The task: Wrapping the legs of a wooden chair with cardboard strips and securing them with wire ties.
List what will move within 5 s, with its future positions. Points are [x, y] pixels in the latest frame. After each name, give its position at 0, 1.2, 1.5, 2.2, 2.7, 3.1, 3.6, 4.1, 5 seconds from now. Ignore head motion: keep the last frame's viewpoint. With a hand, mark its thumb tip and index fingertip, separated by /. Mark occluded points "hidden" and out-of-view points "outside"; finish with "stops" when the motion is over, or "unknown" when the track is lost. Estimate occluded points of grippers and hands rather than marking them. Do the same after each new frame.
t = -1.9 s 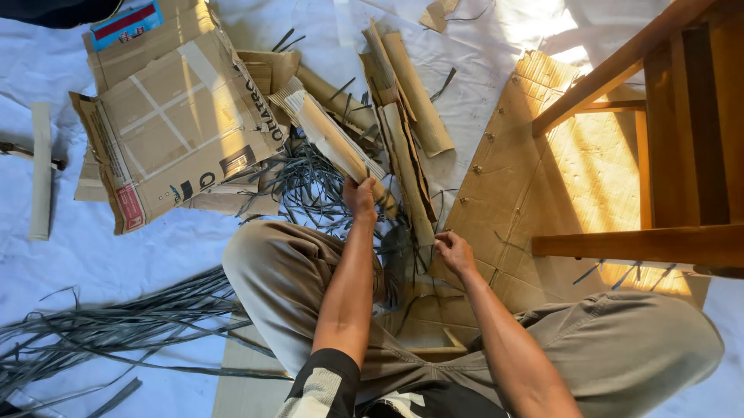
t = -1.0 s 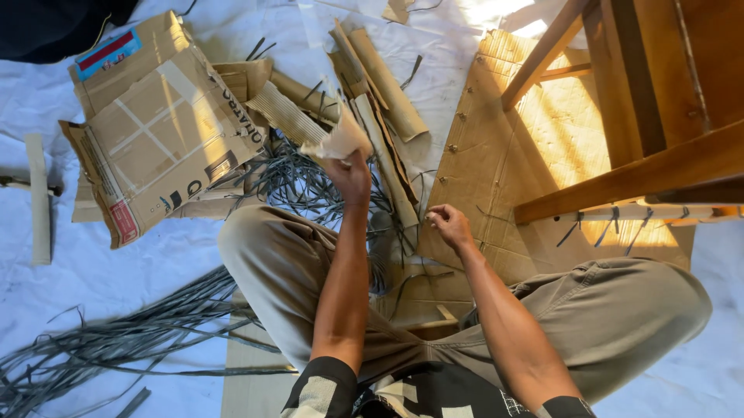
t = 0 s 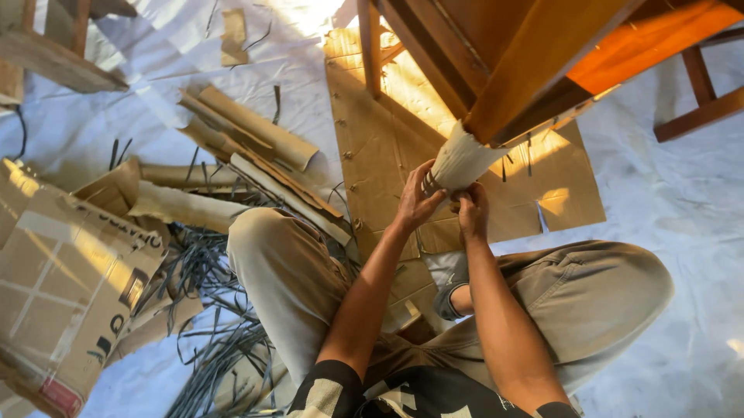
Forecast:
dark gray tie strip: hidden hidden hidden hidden hidden [322, 225] [329, 223] [338, 227] [423, 196]
left hand: [445, 195]/[436, 161] [441, 185]/[436, 163] [434, 188]/[429, 163] [349, 222]/[349, 220] [310, 238]/[308, 233] [324, 226]/[320, 224] [330, 221]/[329, 222] [339, 225]/[336, 228] [424, 223]/[430, 224]
right hand: [460, 192]/[459, 186] [442, 181]/[468, 174] [442, 184]/[477, 171] [385, 238]/[388, 237] [375, 242]/[377, 239] [376, 237]/[377, 234] [378, 239]/[379, 235] [384, 239]/[384, 235] [431, 192]/[424, 194]

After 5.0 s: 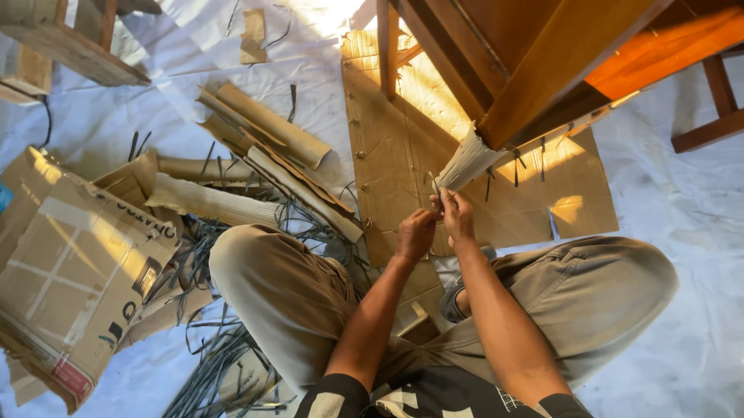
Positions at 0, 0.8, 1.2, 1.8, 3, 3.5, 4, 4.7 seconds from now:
dark gray tie strip: [436, 193] [500, 162] [491, 173] [474, 221] [459, 165] [466, 168] [474, 167] [473, 175]
left hand: [436, 219]/[442, 221] [487, 171]/[463, 129] [486, 172]/[479, 136] [464, 127]/[478, 128] [466, 163]/[463, 167] [472, 168]/[468, 171] [475, 168]/[471, 173] [475, 179]/[469, 176]
right hand: [444, 189]/[437, 191] [504, 161]/[510, 154] [474, 165]/[488, 147] [455, 160]/[476, 165] [467, 160]/[490, 165] [478, 165]/[492, 167] [473, 182]/[469, 183] [486, 189]/[481, 186]

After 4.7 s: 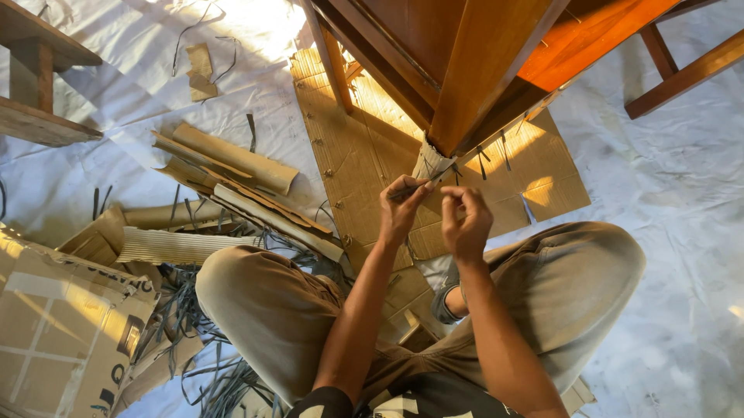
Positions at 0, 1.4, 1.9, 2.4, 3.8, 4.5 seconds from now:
left hand: [436, 186]/[430, 184] [433, 192]/[433, 187] [431, 189]/[434, 185] [437, 188]/[435, 186] [403, 164]/[429, 177] [428, 193]/[429, 184]
right hand: [448, 194]/[442, 193] [438, 185]/[434, 181] [443, 199]/[438, 192] [448, 209]/[444, 202] [435, 178]/[437, 187] [433, 186]/[434, 191]

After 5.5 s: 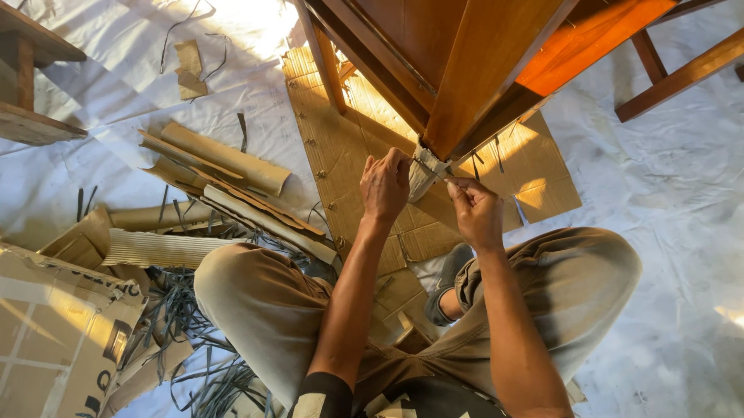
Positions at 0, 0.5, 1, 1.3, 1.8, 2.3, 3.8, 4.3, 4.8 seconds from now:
dark gray tie strip: [431, 171] [432, 180] [433, 183] [430, 190] [428, 183] [431, 179] [437, 178] stops
left hand: [406, 162]/[406, 165] [421, 199]/[424, 195] [433, 203]/[436, 195] [423, 209]/[431, 203] [428, 196]/[423, 187] [429, 182]/[428, 184] [418, 190]/[418, 187] [427, 192]/[425, 188] [427, 200]/[423, 193]
right hand: [450, 187]/[447, 185] [444, 194]/[441, 198] [439, 190]/[440, 192] [433, 188]/[435, 189] [429, 192]/[426, 187] [432, 188]/[436, 184] [451, 175]/[454, 179] [470, 165]/[474, 166] [455, 166]/[457, 161]

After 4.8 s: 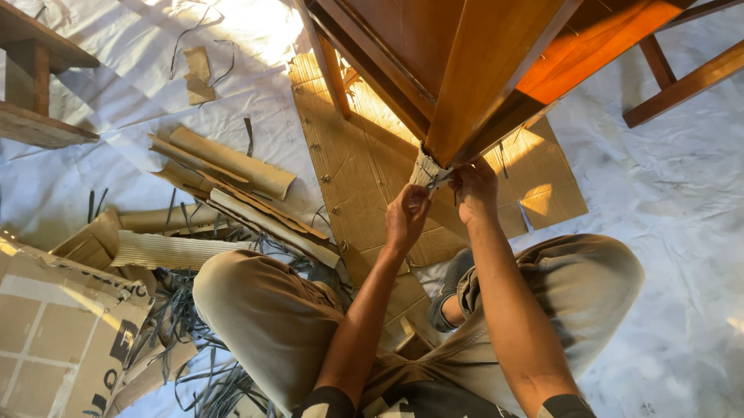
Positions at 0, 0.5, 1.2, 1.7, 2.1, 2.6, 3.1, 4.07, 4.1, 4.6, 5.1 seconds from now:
dark gray tie strip: hidden hidden [296, 267] [278, 266] [297, 216] [378, 218] [398, 211] [408, 199] [413, 197] [440, 179] [440, 189]
left hand: [430, 200]/[426, 194] [394, 214]/[391, 212] [303, 261]/[298, 264] [287, 262]/[273, 260] [290, 212]/[279, 210] [385, 216]/[381, 206] [424, 236]/[421, 230] [385, 193]/[386, 196] [380, 191]/[382, 194] [400, 167]/[400, 144] [405, 169]/[411, 163]
right hand: [458, 167]/[460, 161] [483, 169]/[470, 165] [383, 231]/[382, 236] [378, 235]/[376, 238] [371, 225]/[370, 226] [380, 190]/[373, 204] [413, 202]/[413, 202] [441, 203]/[446, 207] [449, 200]/[453, 205] [443, 169]/[440, 171] [438, 174]/[432, 159]

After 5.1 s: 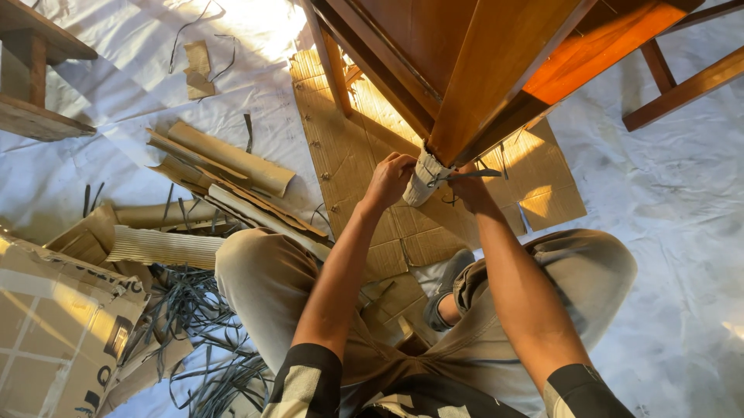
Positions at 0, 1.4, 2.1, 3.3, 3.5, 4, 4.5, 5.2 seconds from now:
dark gray tie strip: [448, 189] [425, 199] [431, 203] [425, 195] [424, 194] [419, 193] [415, 203] [424, 189]
left hand: [414, 169]/[420, 163] [425, 193]/[422, 196] [430, 199]/[426, 200] [435, 206]/[436, 203] [437, 204]/[439, 199] [416, 201]/[415, 199] [409, 182]/[422, 188] [414, 189]/[421, 188]
right hand: [446, 175]/[440, 159] [429, 201]/[426, 203] [439, 202]/[435, 203] [429, 197]/[419, 192] [430, 197]/[422, 192] [433, 202]/[423, 193] [426, 197]/[424, 194] [428, 196]/[426, 196]

